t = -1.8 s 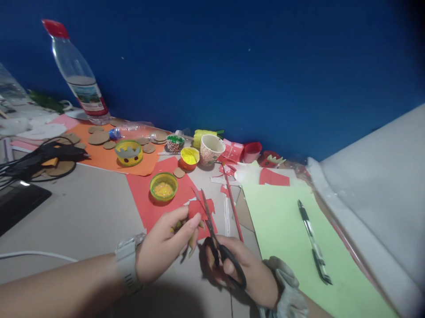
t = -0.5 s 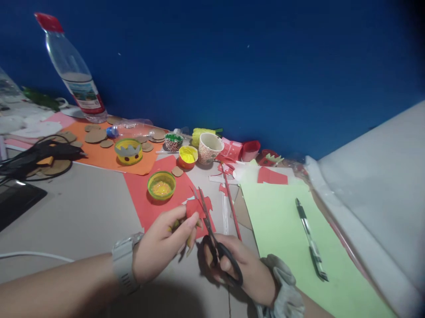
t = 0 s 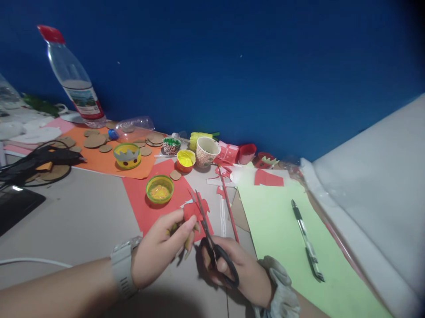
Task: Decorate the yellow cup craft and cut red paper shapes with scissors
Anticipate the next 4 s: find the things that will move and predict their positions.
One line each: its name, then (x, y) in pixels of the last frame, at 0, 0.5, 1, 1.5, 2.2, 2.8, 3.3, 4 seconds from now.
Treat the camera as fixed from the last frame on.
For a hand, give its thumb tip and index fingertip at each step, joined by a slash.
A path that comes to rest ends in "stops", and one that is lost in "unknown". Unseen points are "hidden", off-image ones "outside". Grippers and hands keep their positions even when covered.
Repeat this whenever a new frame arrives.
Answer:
small red paper cutout: (195, 211) (194, 212) (194, 212) (193, 217) (192, 218) (193, 218) (190, 215) (198, 223)
left hand: (194, 216)/(189, 244) (194, 217)/(191, 242) (192, 219)/(189, 243) (192, 214)/(188, 240) (193, 216)/(187, 246) (192, 216)/(187, 245) (188, 212)/(186, 235) (202, 226)/(190, 255)
right hand: (218, 263)/(212, 269) (217, 263)/(212, 269) (217, 265)/(211, 271) (219, 275)/(208, 275) (215, 275)/(209, 275) (215, 270)/(209, 274) (221, 277)/(203, 277) (226, 262)/(202, 263)

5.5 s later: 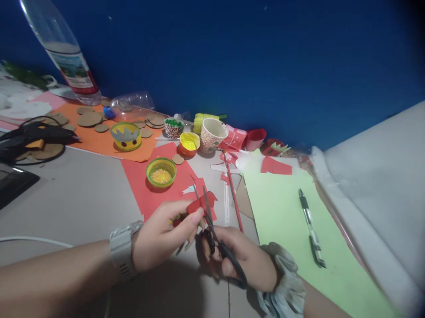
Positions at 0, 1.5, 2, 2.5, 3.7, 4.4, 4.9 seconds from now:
left hand: (203, 210)/(192, 238) (198, 201)/(195, 231) (198, 202)/(196, 232) (199, 201)/(195, 232) (194, 198)/(190, 222) (200, 203)/(189, 230) (196, 201)/(189, 227)
right hand: (224, 270)/(212, 259) (222, 257)/(212, 256) (221, 257)/(213, 255) (220, 256)/(214, 257) (219, 261)/(213, 260) (224, 259)/(209, 257) (220, 264)/(212, 260)

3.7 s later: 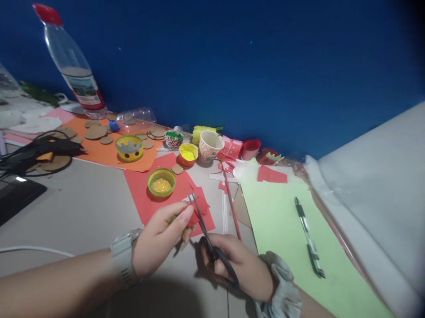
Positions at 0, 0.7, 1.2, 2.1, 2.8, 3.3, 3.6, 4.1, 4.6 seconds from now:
left hand: (192, 207)/(189, 230) (198, 212)/(188, 239) (194, 210)/(188, 235) (198, 212)/(188, 241) (197, 212)/(188, 242) (200, 214)/(189, 246) (200, 214)/(189, 246) (201, 213)/(189, 244) (196, 212)/(189, 244)
right hand: (216, 268)/(211, 269) (220, 266)/(207, 267) (216, 271)/(210, 269) (217, 262)/(209, 266) (218, 261)/(210, 266) (219, 259)/(210, 265) (217, 260)/(211, 265) stops

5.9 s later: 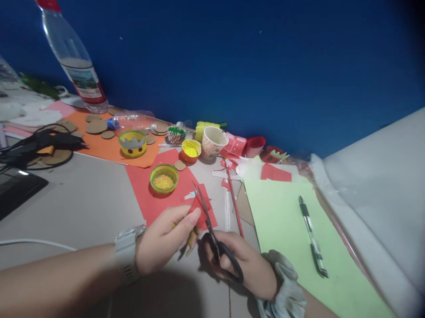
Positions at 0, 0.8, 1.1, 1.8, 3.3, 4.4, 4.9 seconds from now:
black-handled scissors: (211, 230) (210, 229) (212, 228) (225, 219) (237, 207) (242, 207) (239, 205)
small red paper cutout: (200, 213) (199, 212) (201, 212) (198, 211) (210, 220) (213, 223) (215, 229)
left hand: (199, 210)/(192, 242) (198, 209)/(193, 240) (200, 210)/(193, 239) (199, 204)/(194, 230) (209, 219)/(202, 241) (213, 223)/(204, 246) (214, 226)/(200, 248)
right hand: (220, 260)/(216, 265) (218, 261)/(217, 265) (221, 260)/(214, 262) (222, 246)/(213, 242) (219, 218)/(217, 223) (223, 215)/(222, 224) (226, 216)/(220, 226)

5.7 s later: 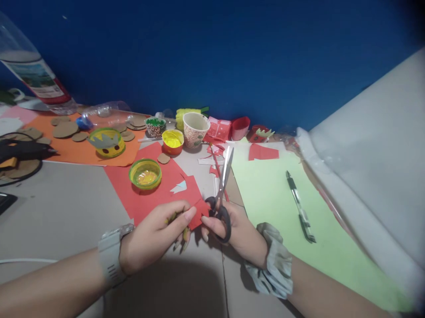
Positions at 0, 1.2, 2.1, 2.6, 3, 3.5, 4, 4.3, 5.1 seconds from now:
black-handled scissors: (220, 195) (224, 192) (221, 187) (234, 196) (261, 205) (234, 201) (214, 218) (202, 227) (200, 224)
small red paper cutout: (199, 213) (202, 219) (196, 201) (182, 186) (183, 185) (177, 180) (176, 185) (185, 193) (189, 196)
left hand: (196, 209)/(189, 232) (201, 214)/(185, 234) (188, 199)/(185, 224) (175, 191)/(173, 211) (175, 191)/(174, 212) (170, 188)/(167, 210) (168, 192)/(167, 212) (175, 195)/(174, 218) (179, 197)/(176, 225)
right hand: (198, 219)/(205, 221) (207, 202)/(209, 214) (224, 201)/(204, 215) (232, 205)/(211, 215) (238, 216)/(219, 212) (218, 214)/(205, 212) unknown

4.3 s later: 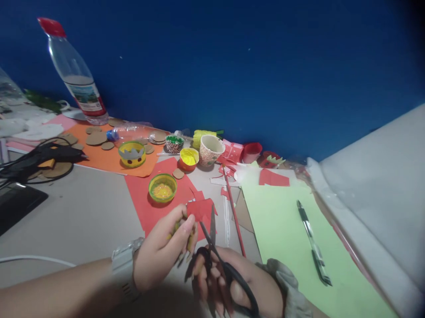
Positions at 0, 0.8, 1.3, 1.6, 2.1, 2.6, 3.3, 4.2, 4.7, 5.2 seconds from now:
small red paper cutout: (200, 212) (204, 216) (206, 225) stops
left hand: (192, 214)/(188, 236) (195, 215)/(189, 244) (199, 222)/(187, 250) (199, 224)/(187, 250) (200, 224)/(189, 251) (198, 225)/(187, 250) (199, 223)/(188, 249) stops
right hand: (221, 284)/(192, 271) (222, 280)/(199, 280) (234, 285)/(205, 289) (224, 287)/(203, 289) (219, 287)/(205, 289) (215, 284)/(204, 290) (223, 286)/(204, 294) (235, 284)/(207, 294) (224, 286)/(205, 294) (231, 285)/(206, 294)

